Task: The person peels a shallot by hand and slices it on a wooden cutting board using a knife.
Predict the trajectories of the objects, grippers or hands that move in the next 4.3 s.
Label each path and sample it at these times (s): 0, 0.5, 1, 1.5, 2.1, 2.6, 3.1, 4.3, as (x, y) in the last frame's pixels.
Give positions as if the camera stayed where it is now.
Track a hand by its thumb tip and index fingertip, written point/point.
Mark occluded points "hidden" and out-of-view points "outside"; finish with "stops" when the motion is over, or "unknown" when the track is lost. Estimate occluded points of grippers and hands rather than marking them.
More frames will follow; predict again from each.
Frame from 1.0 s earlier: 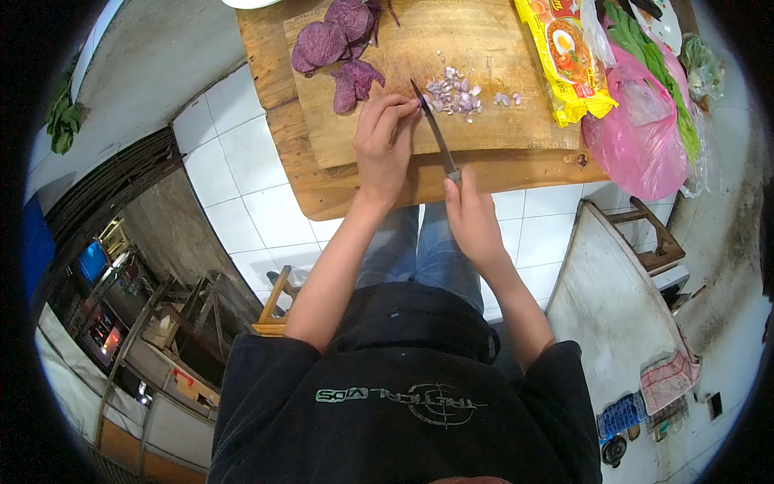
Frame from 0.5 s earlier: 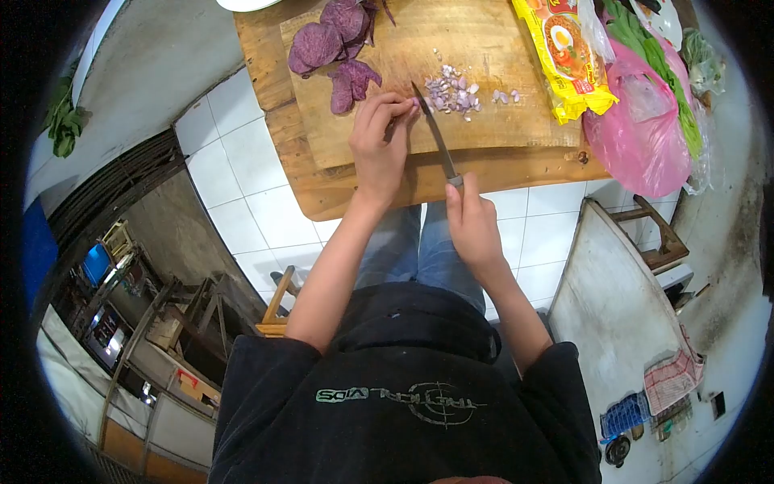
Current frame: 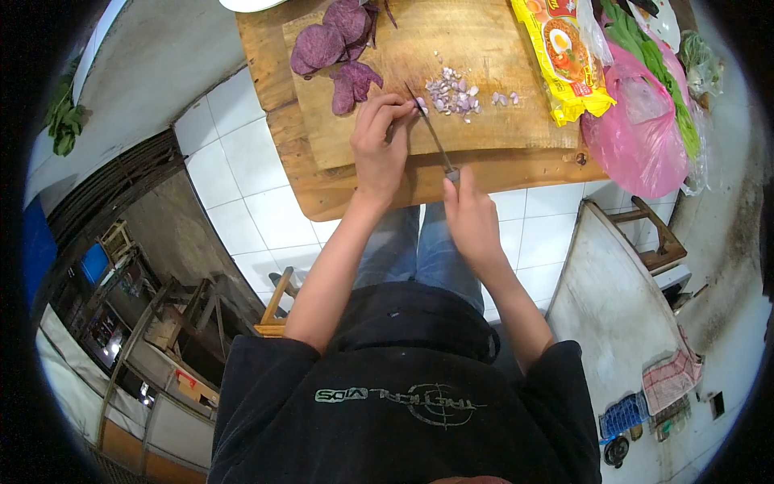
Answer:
kitchen knife with gray handle: (439, 145) (440, 153) (446, 153) stops
right hand: (445, 185)/(459, 180) (444, 192)/(457, 188) (451, 190)/(465, 187) (450, 192)/(462, 187) (461, 191)/(472, 191) (460, 188)/(472, 184) stops

